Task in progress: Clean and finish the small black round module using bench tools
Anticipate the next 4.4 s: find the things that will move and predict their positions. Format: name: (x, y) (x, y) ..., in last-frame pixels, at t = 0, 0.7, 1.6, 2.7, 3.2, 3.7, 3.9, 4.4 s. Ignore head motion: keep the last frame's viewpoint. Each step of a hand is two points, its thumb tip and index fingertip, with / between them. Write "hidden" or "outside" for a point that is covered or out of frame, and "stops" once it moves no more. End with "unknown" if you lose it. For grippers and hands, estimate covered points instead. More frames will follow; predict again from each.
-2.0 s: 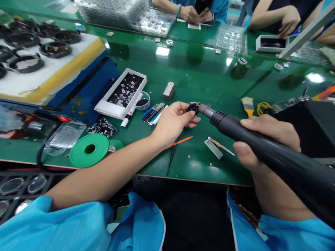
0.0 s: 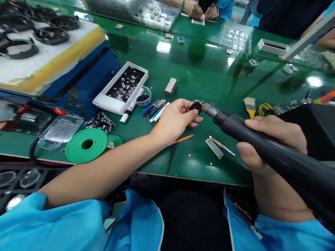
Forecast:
small black round module: (196, 107) (196, 107) (197, 114) (197, 109) (195, 109) (202, 110) (201, 112) (199, 113)
black hot air gun: (273, 153) (274, 153) hidden hidden (259, 149) (322, 164) outside outside
left hand: (198, 110)/(195, 108) (198, 111)/(195, 108) (198, 105)/(196, 110) (196, 110)/(201, 103) (199, 114)/(200, 107) (209, 118)/(205, 113) (206, 120)/(203, 114) (204, 121)/(199, 113)

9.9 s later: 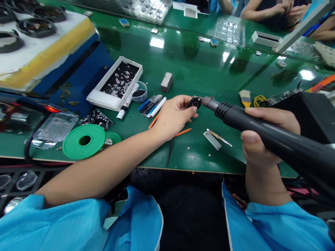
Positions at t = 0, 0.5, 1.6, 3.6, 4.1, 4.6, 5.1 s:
black hot air gun: (273, 139) (272, 139) hidden outside hidden hidden hidden

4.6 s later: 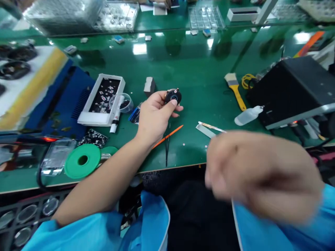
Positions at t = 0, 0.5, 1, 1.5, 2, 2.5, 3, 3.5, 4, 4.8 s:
small black round module: (173, 97) (178, 100) (184, 108) (187, 110) stops
flat grey metal bar: (206, 131) (204, 131) (203, 105) (201, 106) (203, 105) (202, 107) (202, 106) (200, 107) (202, 107) (206, 101)
left hand: (182, 98)/(175, 97) (184, 103)/(181, 100) (190, 107)/(187, 107) (193, 112)/(191, 111) (191, 112)/(190, 111) (192, 113)/(191, 112) (193, 113)/(191, 111) (194, 114)/(193, 113) (195, 113)/(192, 112) (194, 110)/(188, 110)
right hand: (178, 156)/(180, 138) (202, 132)/(206, 130) (199, 110)/(203, 105) (198, 109)/(192, 106) (199, 109)/(193, 104) (199, 111)/(192, 106) (199, 110)/(192, 107) (199, 111)/(192, 107) (198, 109)/(192, 108) (199, 103)/(197, 99)

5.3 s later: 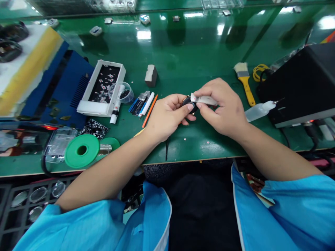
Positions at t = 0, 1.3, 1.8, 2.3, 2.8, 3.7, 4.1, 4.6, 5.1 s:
small black round module: (189, 105) (190, 105) (189, 105) (191, 106) (189, 107) (190, 108) (196, 110) (191, 108) (190, 108)
flat grey metal bar: (205, 100) (207, 100) (207, 102) (209, 100) (205, 101) (206, 104) (211, 101) (208, 105) (208, 102)
left hand: (198, 105)/(192, 105) (196, 106)/(192, 104) (195, 106)/(193, 103) (195, 107)/(194, 104) (198, 107)/(193, 105) (203, 109)/(194, 107) (200, 111)/(198, 109) (198, 110)/(196, 107) (201, 109)/(193, 106)
right hand: (200, 103)/(192, 100) (197, 101)/(196, 95) (198, 105)/(196, 95) (200, 101)/(196, 97) (200, 102)/(194, 100) (199, 106)/(192, 103) (201, 103)/(197, 97) (200, 106)/(195, 103) (201, 104)/(194, 101)

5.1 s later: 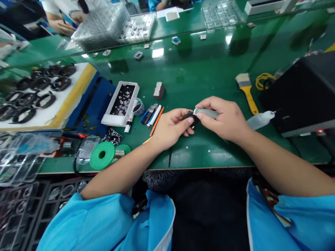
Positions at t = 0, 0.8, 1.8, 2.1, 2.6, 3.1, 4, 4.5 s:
small black round module: (191, 119) (192, 120) (186, 119) (188, 122) (186, 119) (184, 116) stops
flat grey metal bar: (207, 113) (207, 113) (205, 115) (203, 117) (201, 119) (269, 97) hidden hidden
small translucent needle-tip bottle: (260, 120) (260, 120) (260, 120) (260, 120) (260, 120) (260, 120) (219, 105) (210, 107)
thin pale wooden stick tool: hidden hidden hidden hidden (199, 155) (218, 131) stops
left hand: (200, 120)/(194, 117) (201, 120)/(195, 118) (200, 126)/(194, 114) (197, 126)/(195, 117) (206, 152)/(208, 140) (195, 120)/(191, 109) (195, 120)/(190, 110) (192, 119)/(188, 110)
right hand: (200, 115)/(195, 112) (200, 115)/(195, 112) (199, 118)/(196, 114) (197, 119)/(194, 115) (196, 119)/(192, 115) (249, 105)/(257, 92) (214, 114)/(210, 97) (210, 110)/(202, 101)

